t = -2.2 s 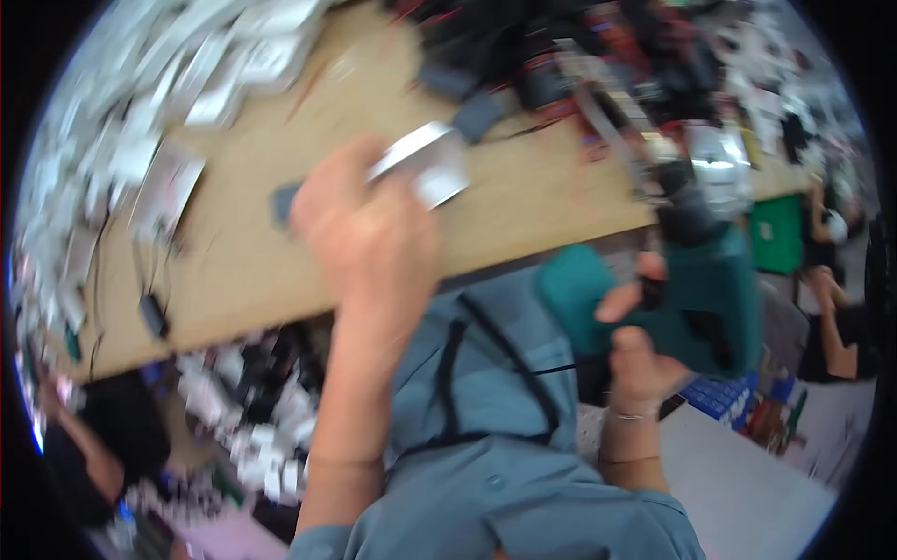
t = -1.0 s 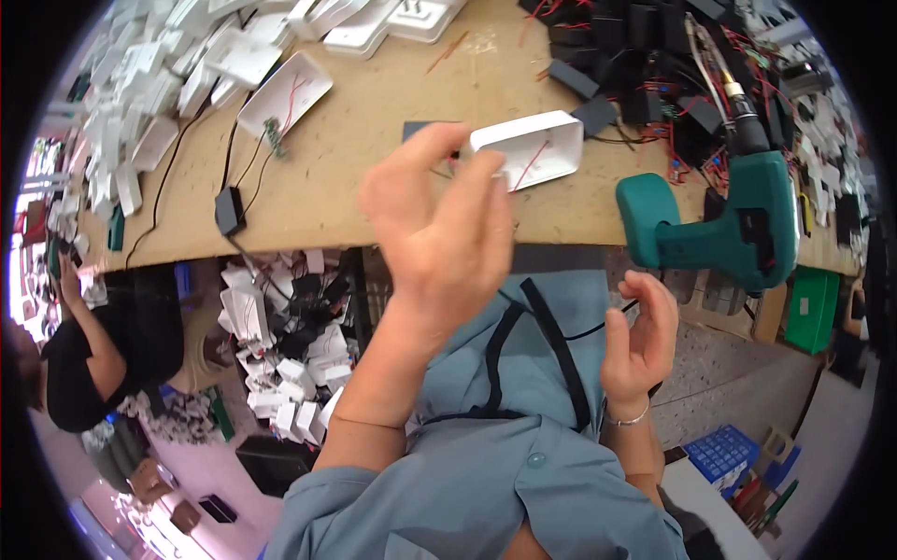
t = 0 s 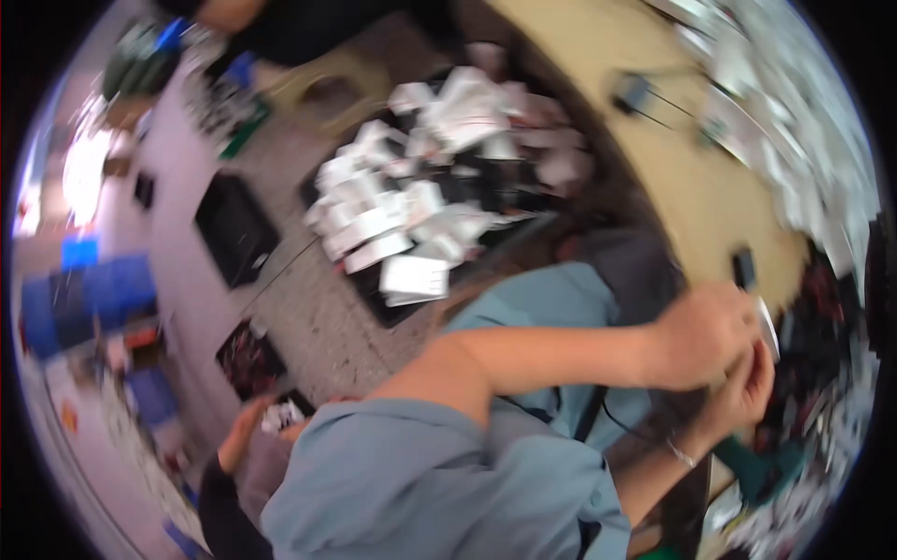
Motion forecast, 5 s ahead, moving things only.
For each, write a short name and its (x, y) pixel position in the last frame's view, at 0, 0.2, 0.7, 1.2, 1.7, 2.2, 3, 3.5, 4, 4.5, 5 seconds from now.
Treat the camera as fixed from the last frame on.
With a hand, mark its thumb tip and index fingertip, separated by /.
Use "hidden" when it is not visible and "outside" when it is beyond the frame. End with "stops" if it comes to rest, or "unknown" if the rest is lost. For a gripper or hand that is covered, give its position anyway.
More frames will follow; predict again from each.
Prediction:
teal soldering gun: (764, 469) (764, 469) (764, 469) (764, 469) (764, 469) (764, 469) (764, 469) (764, 469) (764, 469) (764, 469) (753, 486)
black box wired to a circuit board: (743, 267) (743, 267) (745, 269) (747, 272) (738, 256) (732, 245) (747, 266) (737, 236) stops
left hand: (739, 353)/(746, 333) (734, 347)/(749, 330) (737, 354)/(749, 352) (732, 357)/(745, 358) (740, 336)/(744, 334) (746, 323)/(747, 323) (743, 356)/(754, 355) (752, 327)/(754, 324) stops
right hand: (748, 350)/(758, 337) (731, 354)/(743, 346) (742, 383)/(756, 373) (742, 374)/(745, 370) (742, 360)/(761, 352) (711, 412)/(739, 404) (743, 353)/(770, 353) (740, 353)/(768, 351) (736, 367)/(767, 364) (688, 462)/(710, 471) (734, 470)/(758, 467)

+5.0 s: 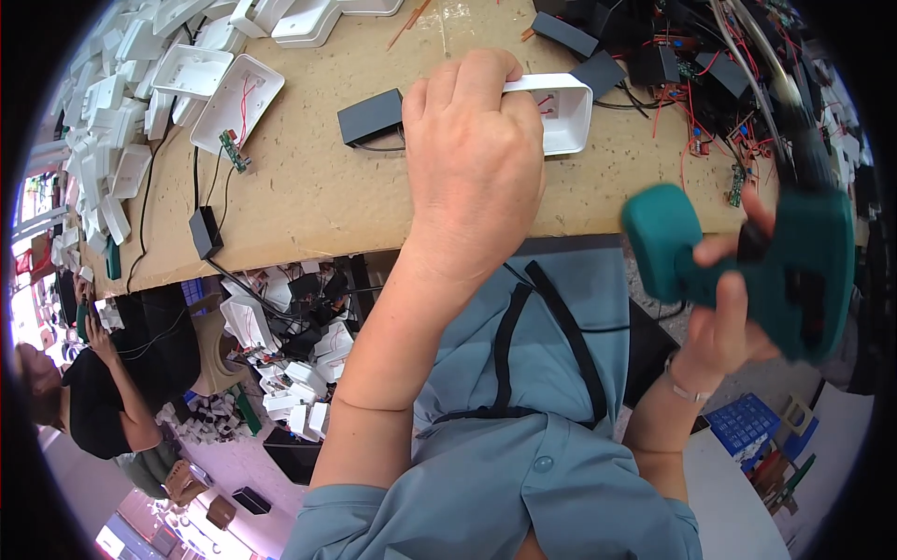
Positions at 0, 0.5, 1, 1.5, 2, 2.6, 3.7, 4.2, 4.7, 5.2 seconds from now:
teal soldering gun: (792, 266) (688, 311) (682, 277) (681, 272) (683, 274) (685, 282) (680, 279) (676, 275) (679, 283) (713, 318)
right hand: (737, 272)/(779, 202) (626, 347)/(660, 293) (623, 317)/(654, 267) (623, 316)/(654, 271) (625, 318)/(658, 267) (623, 322)/(661, 265) (617, 321)/(650, 270) (617, 313)/(634, 303) (614, 326)/(651, 268) (641, 346)/(691, 283)

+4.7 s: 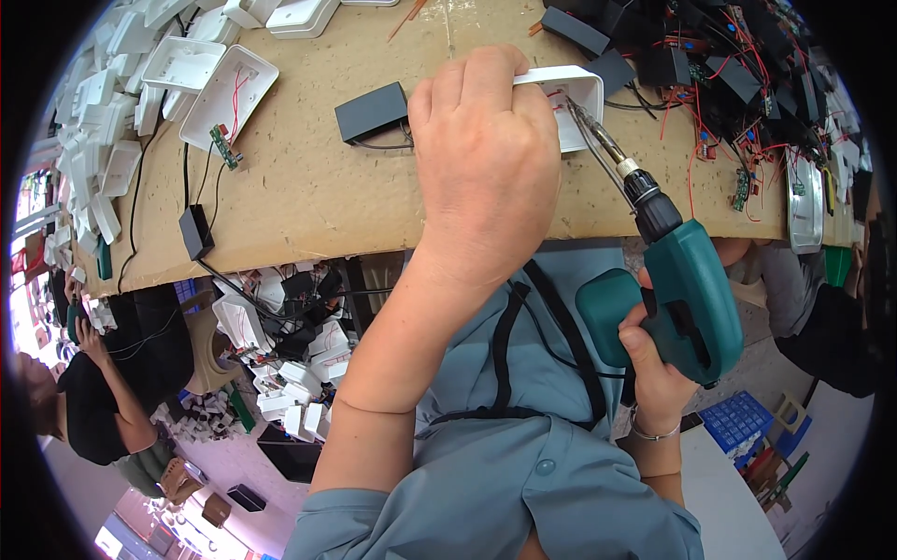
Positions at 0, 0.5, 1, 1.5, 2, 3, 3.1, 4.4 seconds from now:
teal soldering gun: (685, 290) (719, 329) (801, 323) (788, 220) (779, 207) (784, 221) (785, 221) (835, 323)
white plastic casing: (552, 107) (552, 107) (552, 115) (412, 47) (89, 333) (219, 98) (227, 92) (232, 100)
black box wired to a circuit board: (372, 113) (373, 112) (377, 111) (334, 131) hidden hidden hidden (238, 188)
white plastic casing: (182, 64) (182, 64) (182, 64) (182, 64) (182, 64) (182, 64) (182, 64) (583, 144)
right hand: (618, 330)/(655, 272) (644, 351)/(695, 289) (741, 308)/(781, 249) (730, 197)/(764, 153) (725, 188)/(764, 144) (707, 196)/(750, 148) (705, 196)/(747, 146) (736, 271)/(787, 228)

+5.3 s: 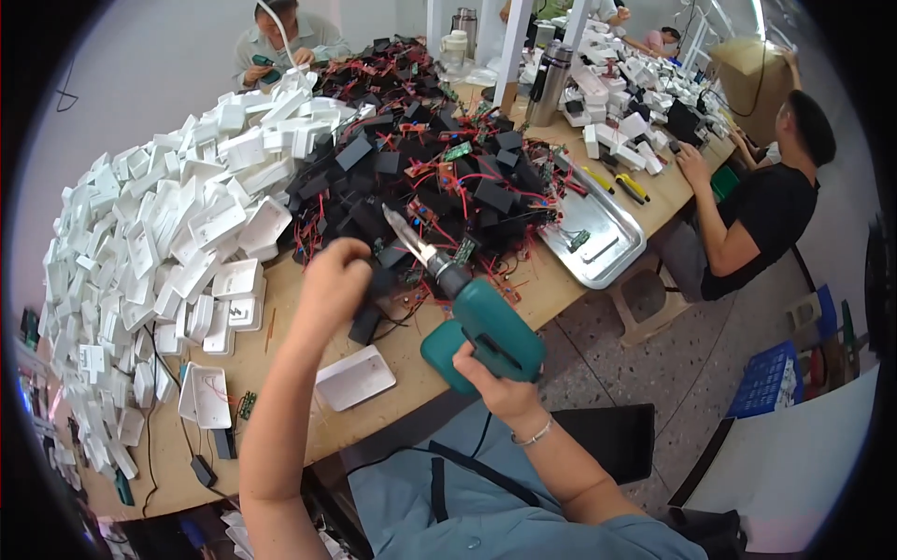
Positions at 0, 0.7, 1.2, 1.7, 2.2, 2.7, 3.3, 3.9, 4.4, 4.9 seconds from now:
teal soldering gun: (491, 325) (456, 314) stops
black box wired to a circuit board: (376, 281) (239, 249) (298, 446) (277, 449) (275, 428) (281, 429) (282, 431) (280, 430) (291, 435) (282, 437)
left hand: (358, 265)/(363, 251) (212, 237)/(221, 212) (275, 443)/(282, 413) (286, 428)/(283, 415) (356, 421)/(354, 392) (374, 418)/(374, 403) (368, 419)/(367, 410) (371, 416)/(367, 414) (394, 417)/(388, 408) (357, 403)/(356, 395)
right hand: (456, 361)/(466, 343) (468, 363)/(476, 325) (365, 482)/(343, 434) (383, 408)/(364, 401) (364, 412)/(356, 401) (388, 402)/(384, 383) (397, 402)/(387, 382) (407, 394)/(398, 390) (407, 362)/(400, 341) (489, 397)/(487, 367)

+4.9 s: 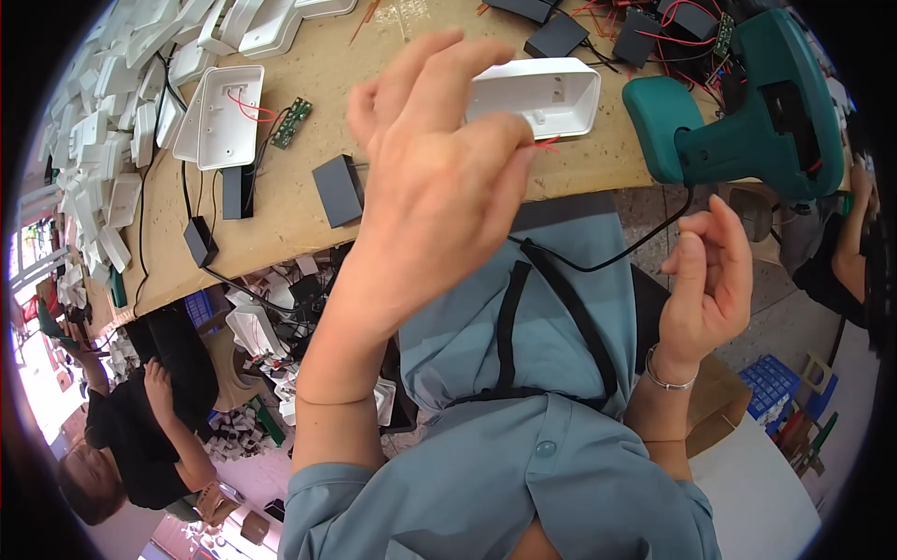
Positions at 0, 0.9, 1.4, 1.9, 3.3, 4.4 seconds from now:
teal soldering gun: (775, 108) (777, 111) (795, 282) (707, 293) (697, 255) (702, 255)
white plastic casing: (533, 98) (545, 105) (544, 95) (547, 93) stops
black box wired to a circuit board: (338, 190) (347, 195) (360, 191) (365, 189) stops
left hand: (504, 152)/(512, 137) (536, 187)/(542, 176) (539, 111)/(529, 99) (540, 101)/(532, 96) (545, 105)/(537, 98) (530, 115)/(531, 105)
right hand: (691, 234)/(712, 193) (691, 115)/(721, 82) (724, 299)/(778, 239) (653, 339)/(685, 274) (642, 314)/(670, 260) (645, 319)/(674, 259)

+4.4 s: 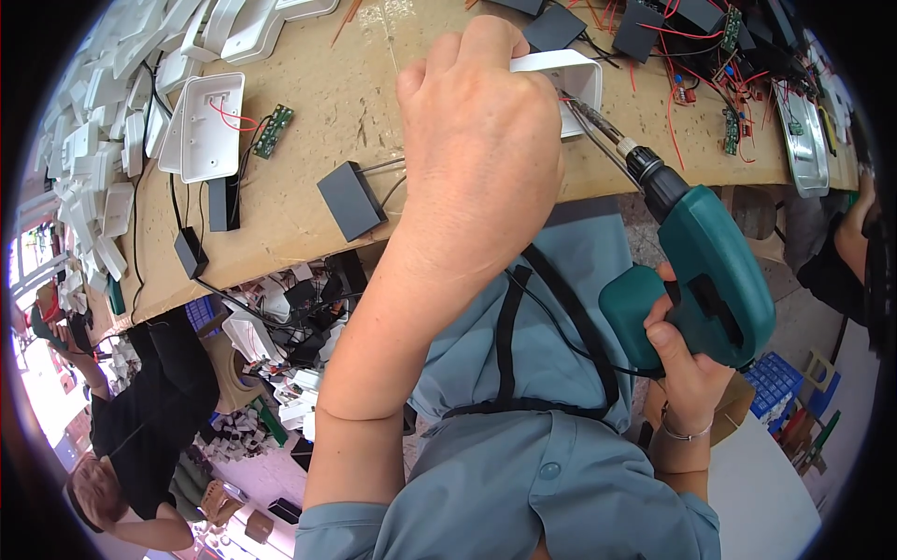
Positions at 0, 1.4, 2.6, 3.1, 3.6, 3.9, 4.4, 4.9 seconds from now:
teal soldering gun: (708, 266) (815, 178) (813, 178) (813, 178) (819, 194) (778, 344) (701, 293) (699, 272)
left hand: (523, 115)/(524, 104) (542, 111)/(532, 95) (541, 125)/(542, 114) (537, 112)/(532, 102) (537, 105)/(528, 101) stops
right hand: (646, 330)/(678, 267) (752, 164)/(793, 126) (610, 148)/(610, 119) (737, 254)/(775, 223) (757, 172)/(796, 127) (701, 376)/(742, 292) (633, 335)/(666, 274) (631, 319)/(661, 268)

